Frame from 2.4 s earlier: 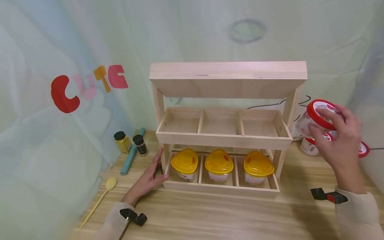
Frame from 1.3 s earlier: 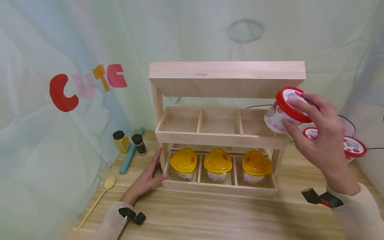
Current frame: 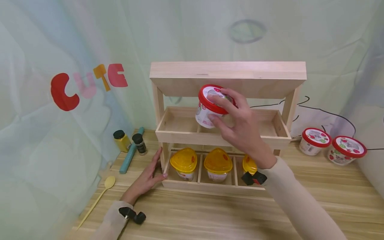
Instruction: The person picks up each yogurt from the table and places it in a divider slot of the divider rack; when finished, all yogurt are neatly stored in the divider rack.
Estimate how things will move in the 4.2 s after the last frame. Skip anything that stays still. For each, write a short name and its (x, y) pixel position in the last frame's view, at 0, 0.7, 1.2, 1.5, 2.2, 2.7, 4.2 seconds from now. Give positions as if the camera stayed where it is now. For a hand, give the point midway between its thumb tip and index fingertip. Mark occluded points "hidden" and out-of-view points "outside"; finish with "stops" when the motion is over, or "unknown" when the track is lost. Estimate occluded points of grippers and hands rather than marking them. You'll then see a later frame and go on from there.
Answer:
red-lidded yogurt cup: (211, 106) (188, 110) (180, 116) stops
right hand: (202, 109) (177, 112) (169, 118) (169, 119) (182, 120) (214, 120) (294, 116)

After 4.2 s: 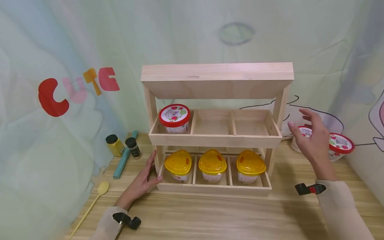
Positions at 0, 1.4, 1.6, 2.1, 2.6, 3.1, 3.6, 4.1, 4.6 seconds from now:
red-lidded yogurt cup: (303, 139) (303, 139) (303, 138) (309, 130) (312, 125) (312, 118) (301, 113) (272, 112) (242, 111)
right hand: (285, 115) (289, 134) (290, 135) (295, 126) (299, 122) (301, 117) (292, 115) (262, 115) (230, 115)

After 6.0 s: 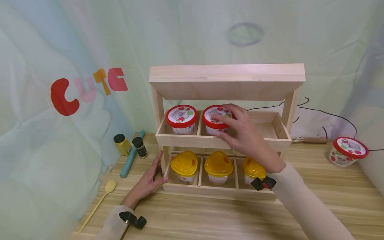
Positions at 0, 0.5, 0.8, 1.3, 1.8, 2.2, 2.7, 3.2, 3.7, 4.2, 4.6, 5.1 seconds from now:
red-lidded yogurt cup: (347, 151) (347, 151) (347, 151) (347, 151) (347, 151) (347, 151) (346, 152) (347, 152) (353, 139) hidden hidden (309, 122)
right hand: (207, 126) (245, 125) (272, 122) (305, 122) (323, 129) (332, 136) (334, 145) (333, 148) (336, 135) (329, 123) (319, 123) (293, 129)

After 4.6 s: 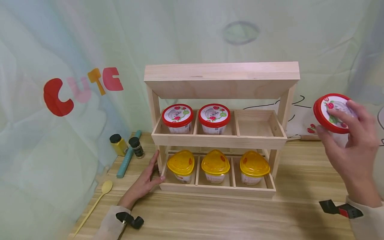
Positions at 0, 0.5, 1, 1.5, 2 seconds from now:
red-lidded yogurt cup: (330, 117) (299, 119) (279, 115) (259, 117) (257, 119)
right hand: (314, 120) (289, 127) (268, 121) (249, 122) (246, 123)

